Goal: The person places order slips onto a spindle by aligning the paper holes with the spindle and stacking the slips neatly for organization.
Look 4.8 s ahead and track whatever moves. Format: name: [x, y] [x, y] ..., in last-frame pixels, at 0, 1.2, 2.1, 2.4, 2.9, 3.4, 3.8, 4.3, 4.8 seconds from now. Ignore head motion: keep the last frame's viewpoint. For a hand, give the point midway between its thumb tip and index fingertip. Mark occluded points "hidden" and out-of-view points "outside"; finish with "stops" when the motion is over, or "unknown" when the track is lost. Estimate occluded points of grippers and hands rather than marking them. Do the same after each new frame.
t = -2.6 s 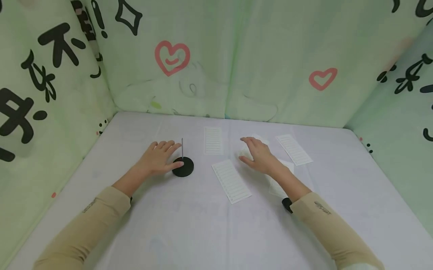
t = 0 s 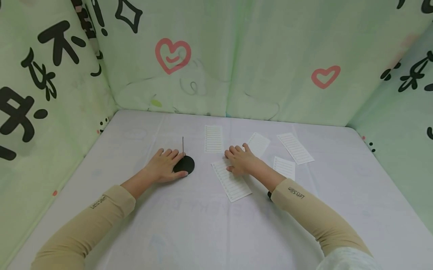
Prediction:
white lined order slip: [231, 181] [231, 178] [226, 172] [220, 175] [214, 181] [212, 182] [206, 168] [201, 152] [200, 152]
right hand: [232, 163] [236, 157] [235, 152] [229, 154] [221, 159] [219, 161] [222, 164] [221, 158] [220, 158]

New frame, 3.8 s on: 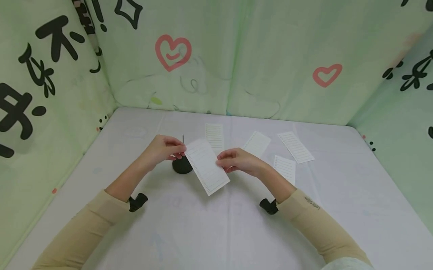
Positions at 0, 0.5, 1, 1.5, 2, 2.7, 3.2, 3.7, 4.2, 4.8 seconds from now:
white lined order slip: [206, 167] [202, 151] [201, 150] [200, 151] [200, 151] [200, 158] [199, 169] [199, 172] stops
left hand: [192, 148] [186, 134] [186, 134] [186, 134] [186, 135] [186, 144] [186, 155] [187, 160] stops
right hand: [223, 163] [221, 157] [220, 157] [219, 157] [217, 158] [219, 164] [219, 174] [219, 177] stops

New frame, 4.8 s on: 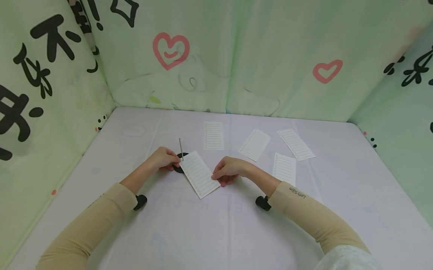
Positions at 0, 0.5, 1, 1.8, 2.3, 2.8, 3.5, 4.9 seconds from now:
white lined order slip: [214, 136] [214, 136] [214, 136] [212, 137] [214, 137] [215, 138] [217, 137] [220, 146]
left hand: [186, 160] [186, 160] [186, 160] [186, 159] [186, 160] [186, 160] [186, 160] [183, 151]
right hand: [220, 178] [225, 143] [225, 129] [223, 131] [223, 132] [223, 131] [230, 127] [233, 139]

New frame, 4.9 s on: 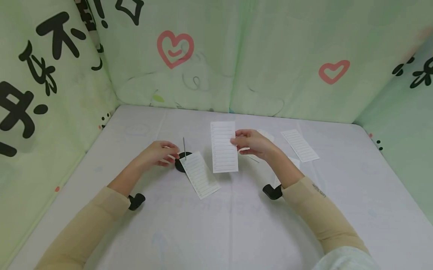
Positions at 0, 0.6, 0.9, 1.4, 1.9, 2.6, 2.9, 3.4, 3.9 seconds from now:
white lined order slip: [224, 146] [210, 171] [207, 177] [203, 172] [201, 155] [201, 156] [201, 155] [202, 150] [201, 151]
left hand: [186, 151] [193, 152] [194, 155] [191, 151] [186, 137] [187, 137] [187, 137] [187, 132] [188, 133]
right hand: [237, 139] [222, 160] [218, 165] [217, 167] [220, 164] [220, 165] [219, 164] stops

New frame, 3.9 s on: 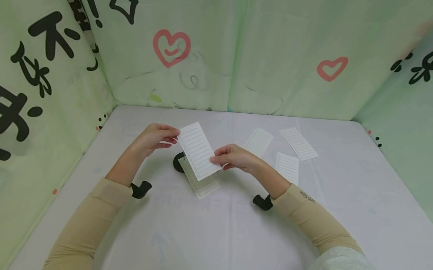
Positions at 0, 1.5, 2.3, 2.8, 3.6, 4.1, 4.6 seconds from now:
white lined order slip: [200, 151] [200, 166] [201, 171] stops
left hand: [186, 133] [187, 151] [189, 158] stops
right hand: [217, 161] [220, 172] [219, 178] [220, 178] [223, 174] [256, 140] [273, 134]

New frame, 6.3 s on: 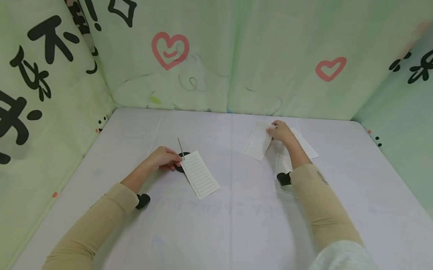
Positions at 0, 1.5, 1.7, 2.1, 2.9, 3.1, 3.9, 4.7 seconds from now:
white lined order slip: [259, 141] [220, 168] [215, 178] [212, 189] [202, 172] [198, 161] [196, 154] [197, 151]
right hand: [274, 128] [230, 149] [223, 157] [216, 167] [216, 169] [216, 166] [215, 158] [215, 156]

